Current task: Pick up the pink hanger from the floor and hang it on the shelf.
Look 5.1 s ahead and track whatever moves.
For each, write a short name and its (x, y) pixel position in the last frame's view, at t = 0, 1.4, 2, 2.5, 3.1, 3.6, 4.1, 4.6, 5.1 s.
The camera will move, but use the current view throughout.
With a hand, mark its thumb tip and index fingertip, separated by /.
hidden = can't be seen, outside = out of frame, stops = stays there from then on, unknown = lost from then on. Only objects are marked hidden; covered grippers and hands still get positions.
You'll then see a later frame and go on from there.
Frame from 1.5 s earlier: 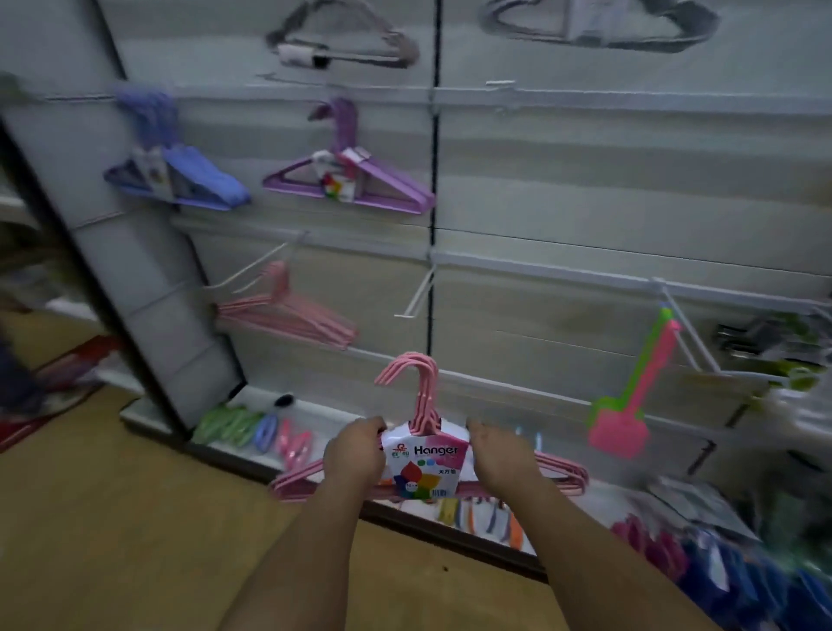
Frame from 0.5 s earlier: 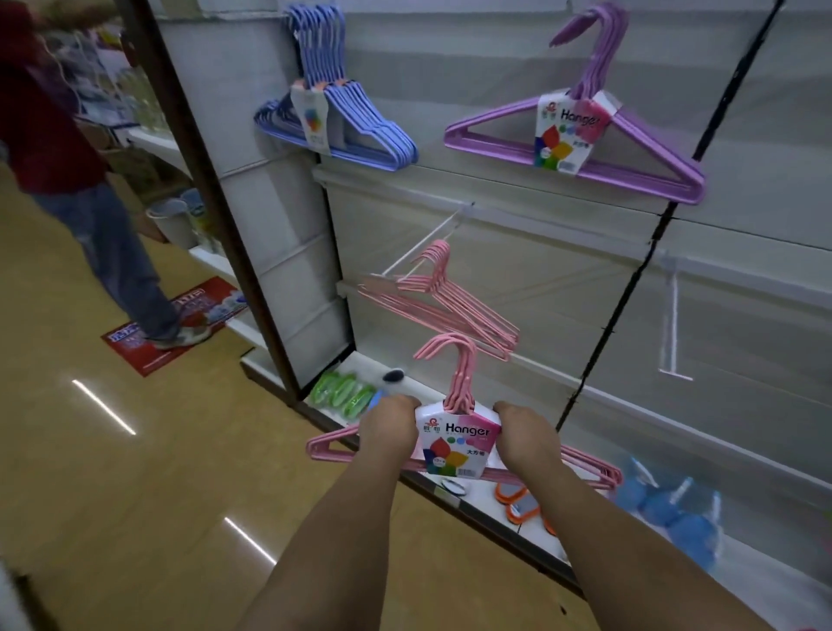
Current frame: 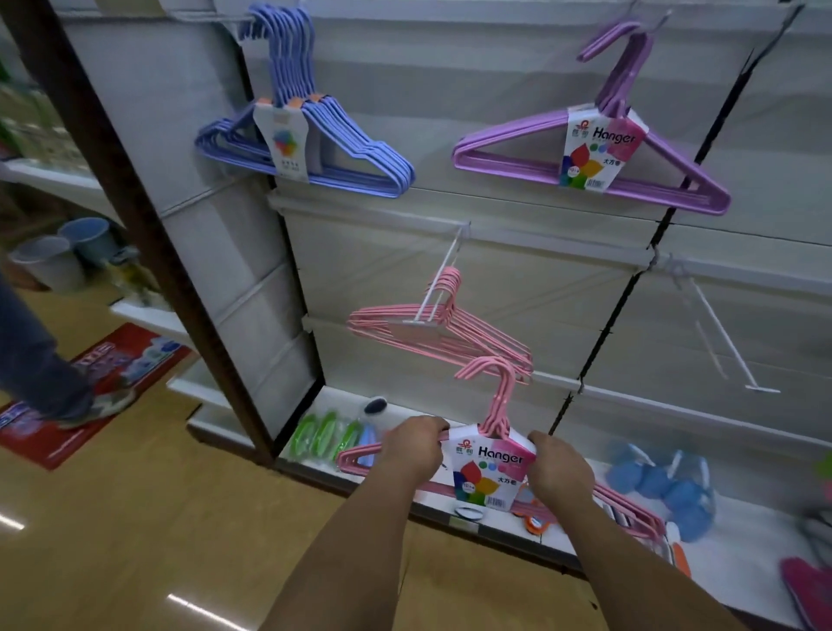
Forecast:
pink hanger bundle: (489, 468) (451, 375) (444, 368) (435, 343) (442, 336) (446, 321) stops
left hand: (435, 437)/(450, 427) (401, 348)/(410, 324) (407, 342)/(411, 319) (424, 310)/(428, 285) (432, 300)/(435, 278) (439, 278)/(441, 258) (439, 282)/(436, 262) (418, 328)/(422, 311) (539, 427)/(545, 405)
right hand: (523, 453)/(523, 443) (468, 372)/(468, 358) (459, 372)/(469, 348) (429, 318)/(452, 297) (438, 304)/(457, 283) (453, 288)/(467, 268) (448, 290)/(471, 266) (479, 342)/(498, 324) (622, 500)/(656, 497)

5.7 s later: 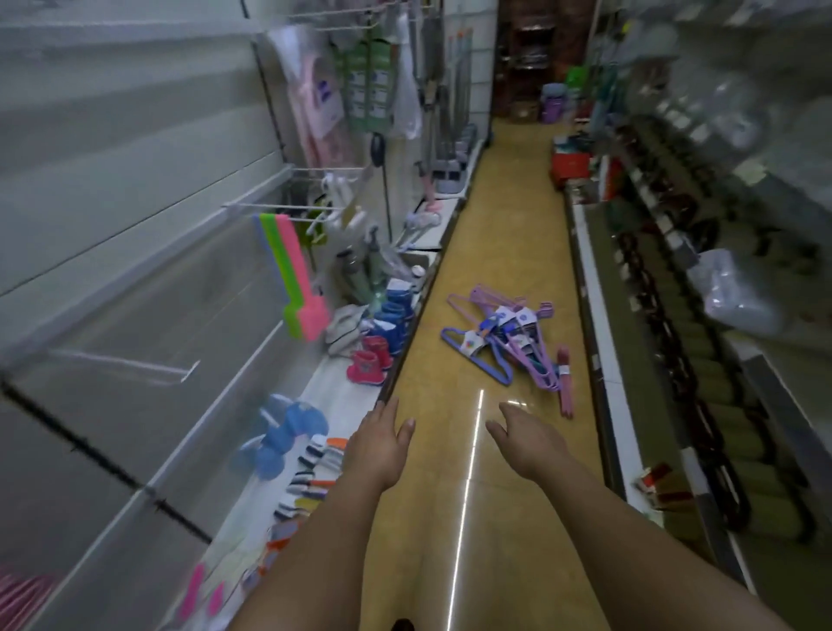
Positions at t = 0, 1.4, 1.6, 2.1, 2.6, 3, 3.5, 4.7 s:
pink hanger bundle: (564, 380) (564, 380) (564, 380) (564, 380) (564, 380) (560, 378) (560, 383) (564, 283)
left hand: (411, 415)/(394, 392) (557, 261)/(549, 253) (561, 256)/(553, 250) (566, 259)/(560, 255) (559, 316)/(561, 307) (549, 350)/(558, 334) (560, 351)/(561, 352) (566, 225)/(573, 231)
right hand: (489, 416)/(502, 403) (597, 268)/(607, 271) (600, 263)/(613, 263) (599, 255)/(610, 258) (584, 310)/(592, 312) (568, 349)/(574, 341) (561, 356)/(567, 350) (571, 229)/(576, 226)

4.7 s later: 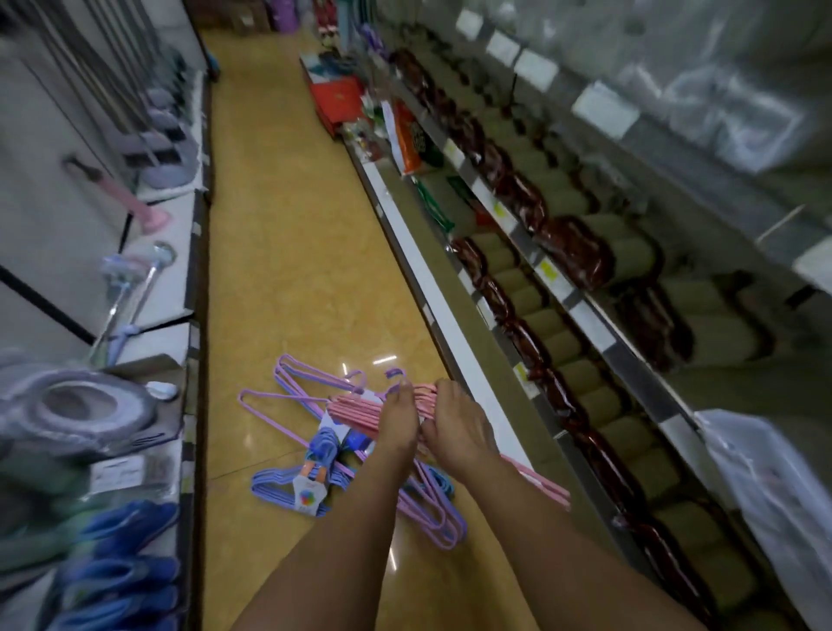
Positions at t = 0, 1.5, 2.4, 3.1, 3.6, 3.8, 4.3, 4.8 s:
pink hanger bundle: (429, 429) (129, 630) hidden hidden hidden hidden hidden hidden
left hand: (405, 381)/(428, 398) outside unknown
right hand: (425, 408)/(430, 382) (128, 561)/(82, 549) unknown

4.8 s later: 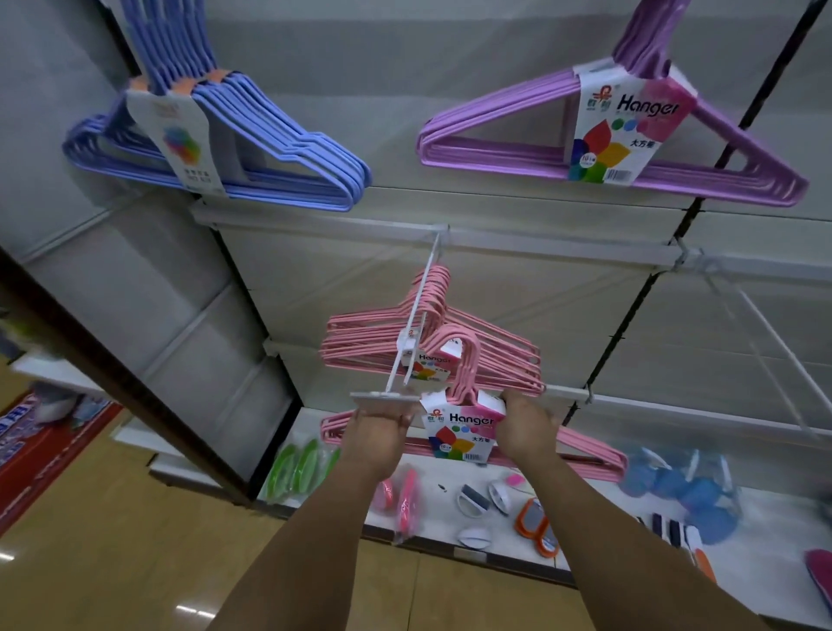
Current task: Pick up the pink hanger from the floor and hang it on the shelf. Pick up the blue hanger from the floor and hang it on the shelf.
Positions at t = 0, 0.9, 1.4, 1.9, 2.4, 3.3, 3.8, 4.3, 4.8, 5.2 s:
pink hanger bundle: (462, 428) (432, 395) (420, 379) (427, 379) (419, 378) (428, 359) (433, 357) (428, 358) (417, 362) (417, 362)
left hand: (405, 409)/(402, 412) (385, 382)/(395, 351) (417, 348)/(403, 311) (411, 355)/(405, 323) (398, 342)/(401, 323) (408, 324)/(400, 297) (413, 317)/(407, 282) (404, 341)/(392, 305) (512, 478)/(500, 425) outside
right hand: (512, 421)/(501, 405) (440, 405)/(456, 366) (412, 348)/(435, 324) (425, 352)/(433, 335) (414, 346)/(426, 328) (426, 345)/(455, 302) (434, 333)/(457, 306) (445, 349)/(463, 335) (621, 531)/(646, 519) outside

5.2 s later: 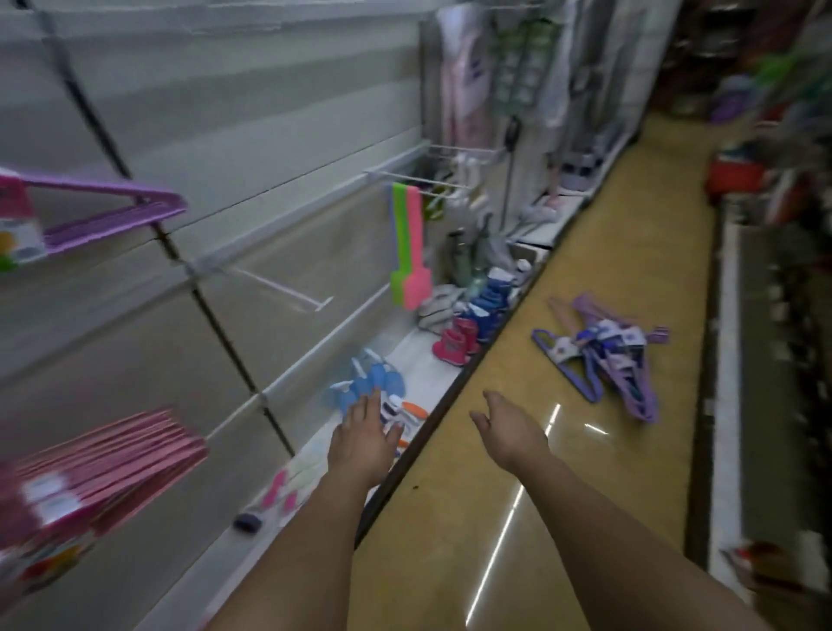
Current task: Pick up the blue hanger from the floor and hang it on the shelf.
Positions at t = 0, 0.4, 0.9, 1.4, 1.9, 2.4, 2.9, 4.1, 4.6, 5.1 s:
blue hanger bundle: (564, 351) (564, 351) (564, 351) (564, 351) (564, 351) (564, 351) (564, 351) (569, 354) (565, 335) (578, 267)
left hand: (399, 416)/(373, 381) (508, 341)/(494, 310) (577, 315)/(571, 291) (640, 280)/(630, 261) (633, 255)/(621, 244) (611, 251)/(601, 243) (596, 302)/(587, 297) (576, 334)/(572, 325) (574, 303)/(577, 297) (578, 223)/(583, 220)
right hand: (474, 406)/(485, 386) (581, 354)/(595, 351) (637, 331)/(652, 332) (697, 285)/(707, 288) (684, 256)/(691, 259) (647, 251)/(651, 256) (616, 300)/(623, 299) (584, 330)/(587, 330) (574, 301)/(577, 300) (583, 240)/(586, 236)

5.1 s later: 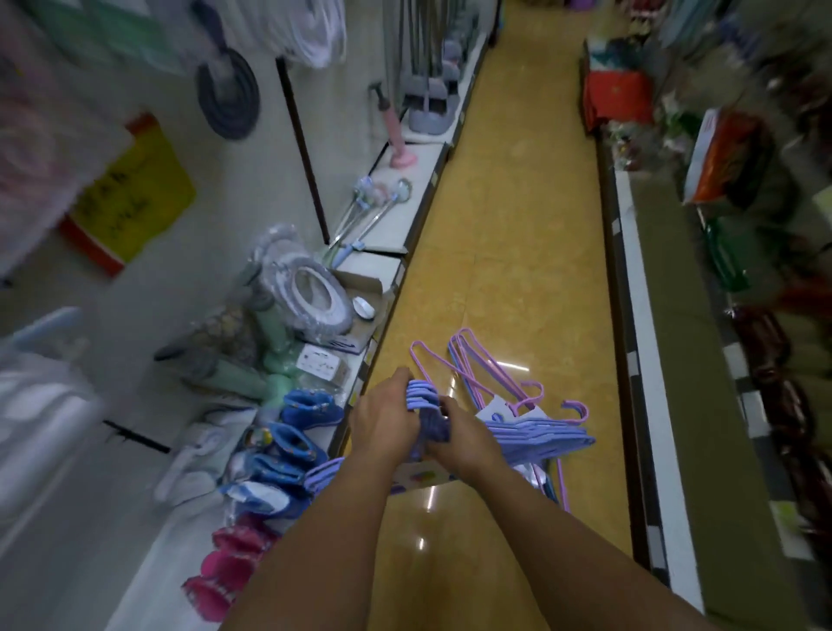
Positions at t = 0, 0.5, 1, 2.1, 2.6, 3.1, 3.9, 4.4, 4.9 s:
blue hanger bundle: (426, 458) (396, 512) (338, 499) hidden hidden hidden hidden hidden hidden
left hand: (398, 403)/(411, 388) (335, 369)/(333, 328) (277, 532)/(225, 459) unknown
right hand: (421, 437)/(428, 405) (429, 441)/(418, 417) (361, 434)/(344, 404) unknown

